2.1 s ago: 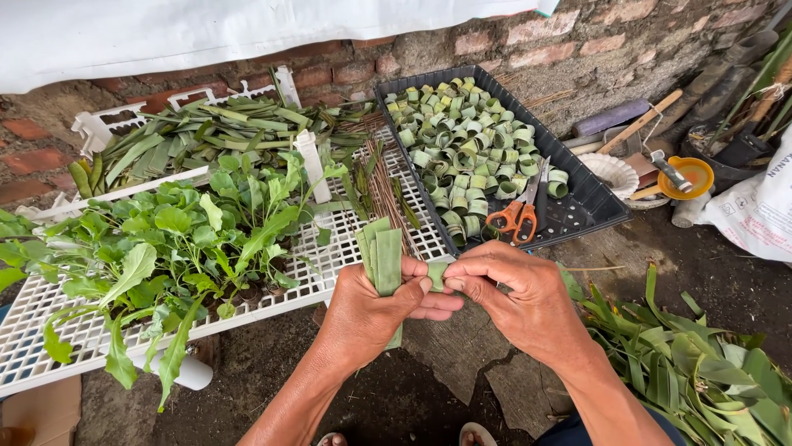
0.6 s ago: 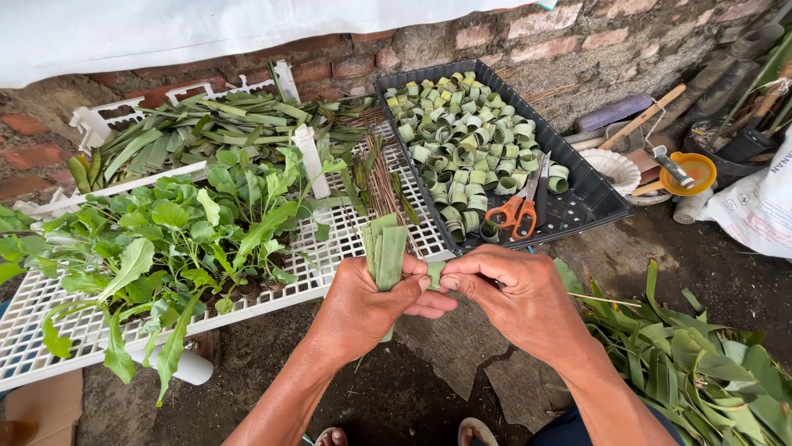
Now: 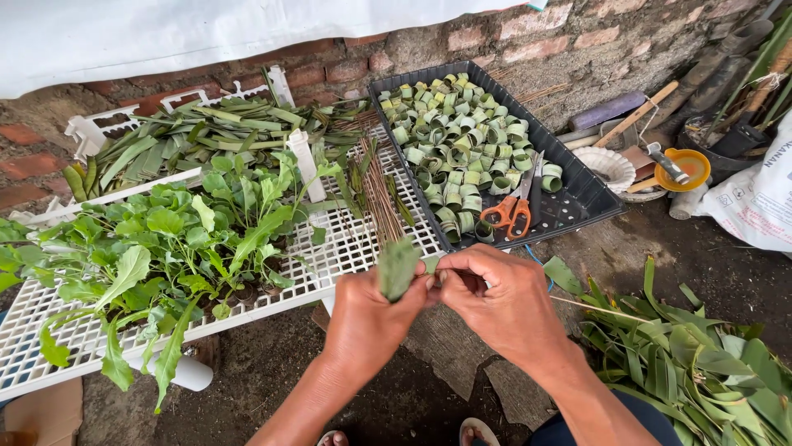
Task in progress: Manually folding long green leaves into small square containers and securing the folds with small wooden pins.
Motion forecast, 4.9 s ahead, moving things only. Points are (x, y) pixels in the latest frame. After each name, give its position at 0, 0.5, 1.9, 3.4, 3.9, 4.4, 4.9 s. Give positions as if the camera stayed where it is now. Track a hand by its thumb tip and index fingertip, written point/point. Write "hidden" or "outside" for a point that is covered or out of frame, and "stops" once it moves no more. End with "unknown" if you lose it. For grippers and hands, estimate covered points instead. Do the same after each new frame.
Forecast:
bunch of green leaf strips: (396, 270) (371, 256) (410, 277) (408, 232) (405, 286) (373, 270) (376, 268)
green leaf strip: hidden hidden hidden hidden (435, 260) (432, 261) (417, 271)
thin wooden stick: (579, 305) (597, 311) (576, 334) hidden (575, 298) (507, 277) (453, 261)
left hand: (428, 284)/(434, 288) (423, 277)/(423, 269) (419, 273)/(415, 269) (427, 229)/(440, 209) (435, 285)/(441, 288) (414, 278)/(423, 291) (402, 271)/(402, 241)
right hand: (449, 278)/(437, 273) (450, 280)/(431, 270) (450, 283)/(449, 285) (506, 214)/(486, 190) (451, 250)/(446, 221) (445, 250)/(432, 225) (414, 278)/(418, 257)

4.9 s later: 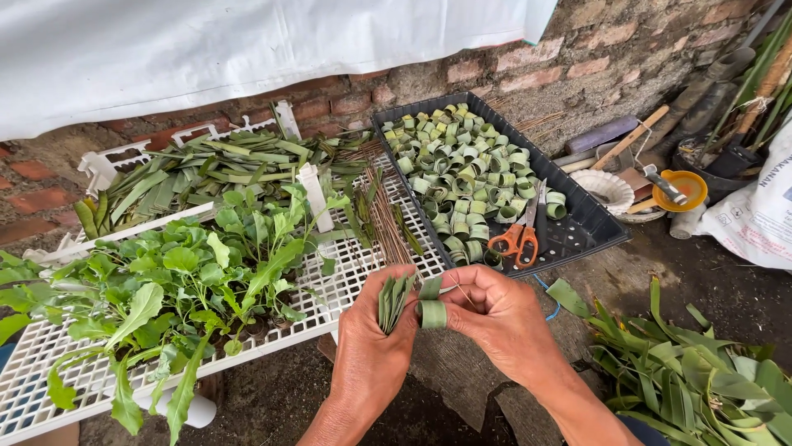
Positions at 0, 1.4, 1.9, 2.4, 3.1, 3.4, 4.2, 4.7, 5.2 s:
bunch of green leaf strips: (392, 305) (374, 295) (363, 290) (380, 299) (370, 295) (371, 303) (387, 317) (430, 315) (406, 268)
green leaf strip: (432, 306) (432, 310) (415, 290) (418, 284) (419, 285) (427, 306) (438, 323) (441, 296) (453, 276)
thin wooden stick: (468, 295) hidden (591, 369) (582, 364) (586, 353) (604, 304) (590, 274) (581, 312) (660, 353)
left hand: (418, 306)/(417, 277) (428, 306)/(429, 302) (413, 295)/(417, 291) (417, 298)/(418, 287) (421, 302)/(423, 286) (426, 319)/(423, 311) (439, 329)/(428, 331) (436, 317)/(440, 316) (450, 278)/(448, 281)
right hand: (429, 313)/(432, 291) (454, 306)/(430, 271) (443, 316)/(427, 289) (439, 313)/(425, 292) (436, 310)/(436, 297) (462, 325)/(440, 309) (463, 334)/(443, 321) (449, 311)/(447, 313) (528, 257)/(518, 253)

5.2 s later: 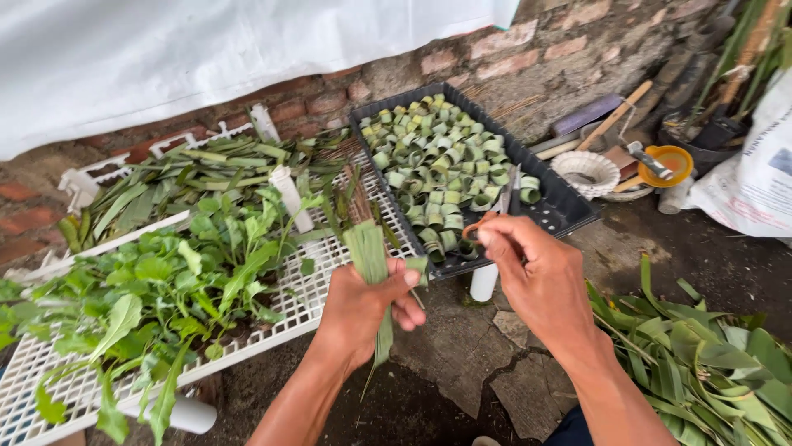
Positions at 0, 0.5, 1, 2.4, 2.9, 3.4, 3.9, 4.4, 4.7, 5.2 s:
bunch of green leaf strips: (370, 263) (367, 241) (371, 297) (350, 293) (344, 289) (356, 296) (313, 283) (307, 282) (308, 282) (297, 280)
green leaf strip: hidden hidden hidden (397, 303) (398, 300) (402, 296) (368, 300) (363, 299) (362, 302) (356, 302)
thin wooden stick: (613, 331) (583, 328) (555, 325) hidden (525, 321) (478, 305) (438, 291) hidden hidden hidden
left hand: (414, 270)/(413, 273) (384, 217)/(409, 237) (396, 298)/(412, 289) (389, 300)/(383, 271) (398, 300)/(388, 310) (398, 307)/(399, 318) (355, 281)/(363, 303) (347, 279)/(361, 297) (349, 280)/(357, 292) (341, 280)/(344, 296)
right hand: (486, 244)/(477, 241) (517, 233)/(500, 218) (430, 277)/(422, 240) (407, 311)/(402, 285) (410, 303)/(402, 287) (412, 296)/(405, 289) (412, 299)/(393, 294) (395, 339)/(397, 335) (389, 338)/(393, 336) (450, 328)/(461, 340)

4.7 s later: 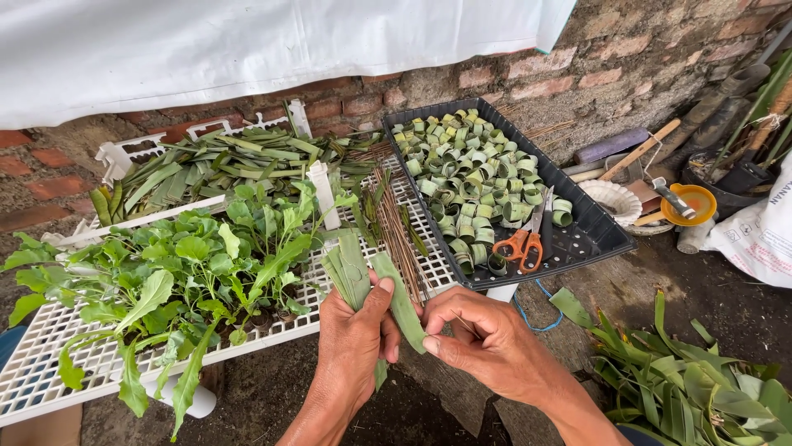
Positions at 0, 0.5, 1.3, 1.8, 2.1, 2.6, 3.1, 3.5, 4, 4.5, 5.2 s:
bunch of green leaf strips: (349, 278) (337, 274) (395, 304) (379, 297) (375, 294) (387, 297) (388, 300) (374, 293) (365, 283) (386, 298) (398, 305)
green leaf strip: (401, 304) (389, 304) (449, 305) (429, 315) (430, 312) (431, 308) (436, 315) (424, 307) (415, 291) (418, 286) (421, 284)
thin wooden stick: hidden hidden hidden hidden hidden hidden hidden hidden (592, 386) (585, 376) (576, 383)
left hand: (389, 280)/(396, 293) (380, 279)/(381, 295) (439, 323)/(441, 337) (419, 309)/(418, 289) (419, 305)/(425, 304) (435, 310)/(424, 323) (434, 316)/(425, 322) (425, 307)/(417, 309) (415, 297)/(414, 290) (420, 299)/(424, 294) (424, 304)/(436, 295)
right hand: (427, 342)/(431, 341) (492, 339)/(501, 353) (463, 302)/(460, 289) (444, 315)/(444, 295) (445, 312)/(435, 285) (450, 310)/(443, 298) (451, 313)/(446, 304) (471, 298)/(448, 262) (450, 313)/(432, 291) (445, 321)/(431, 291) (437, 312)/(432, 293)

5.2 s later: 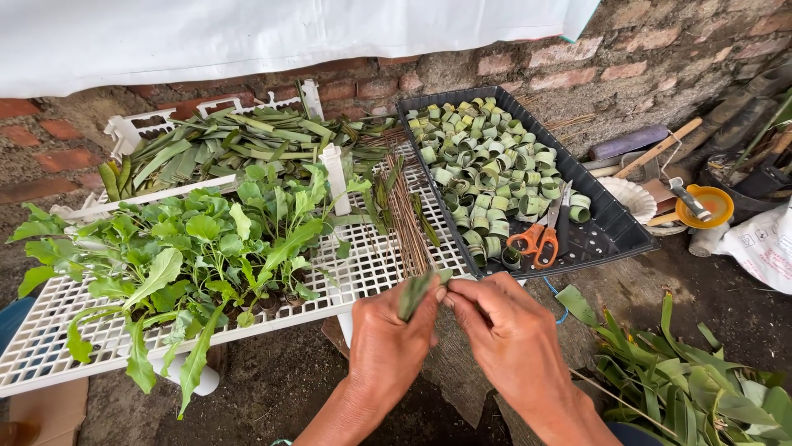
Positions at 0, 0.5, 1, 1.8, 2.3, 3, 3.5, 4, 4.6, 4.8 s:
bunch of green leaf strips: (412, 297) (399, 286) (401, 289) (381, 264) (450, 238) (432, 290) (439, 283) (399, 266) (409, 274) (407, 274)
green leaf strip: (443, 278) (451, 300) (453, 303) (433, 264) (579, 178) stops
green leaf strip: hidden hidden hidden hidden hidden (469, 269) (486, 294) (451, 285) (452, 295) (451, 295)
thin wooden stick: (596, 387) (613, 307) hidden hidden hidden (619, 330) hidden hidden hidden hidden
left hand: (440, 297)/(451, 288) (440, 308)/(449, 301) (441, 310)/(449, 305) (430, 280)/(428, 269) (477, 252)/(477, 214) (471, 296)/(472, 285) (481, 307)/(471, 309) (436, 284)/(431, 270) (445, 289)/(454, 280) (436, 286)/(452, 285)
right hand: (453, 307)/(448, 287) (479, 311)/(457, 293) (473, 314)/(456, 297) (505, 273)/(495, 260) (590, 230)/(570, 207) (494, 265)/(497, 221) (505, 259)/(498, 240) (463, 293)/(458, 280) (459, 297)/(454, 283) (460, 295)/(455, 289)

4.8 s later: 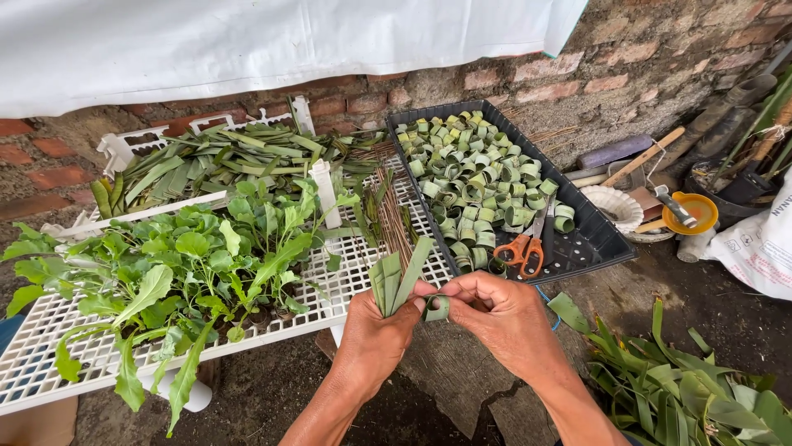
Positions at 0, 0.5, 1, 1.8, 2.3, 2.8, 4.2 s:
bunch of green leaf strips: (392, 286) (403, 290) (386, 283) (384, 283) (389, 288) (401, 301) (382, 288)
green leaf strip: (436, 306) (444, 304) (441, 297) (418, 317) (433, 301) (442, 306) (437, 314)
left hand: (422, 297)/(436, 296) (431, 308)/(447, 294) (423, 294)/(427, 279) (423, 293)/(419, 308) (428, 299)/(429, 291) (433, 318)/(430, 334) (427, 303)/(419, 267)
right hand: (444, 306)/(440, 300) (447, 300)/(448, 294) (449, 294)/(453, 266) (440, 306)/(434, 279) (436, 306)/(446, 321) (462, 302)/(457, 285) (450, 316)/(446, 299)

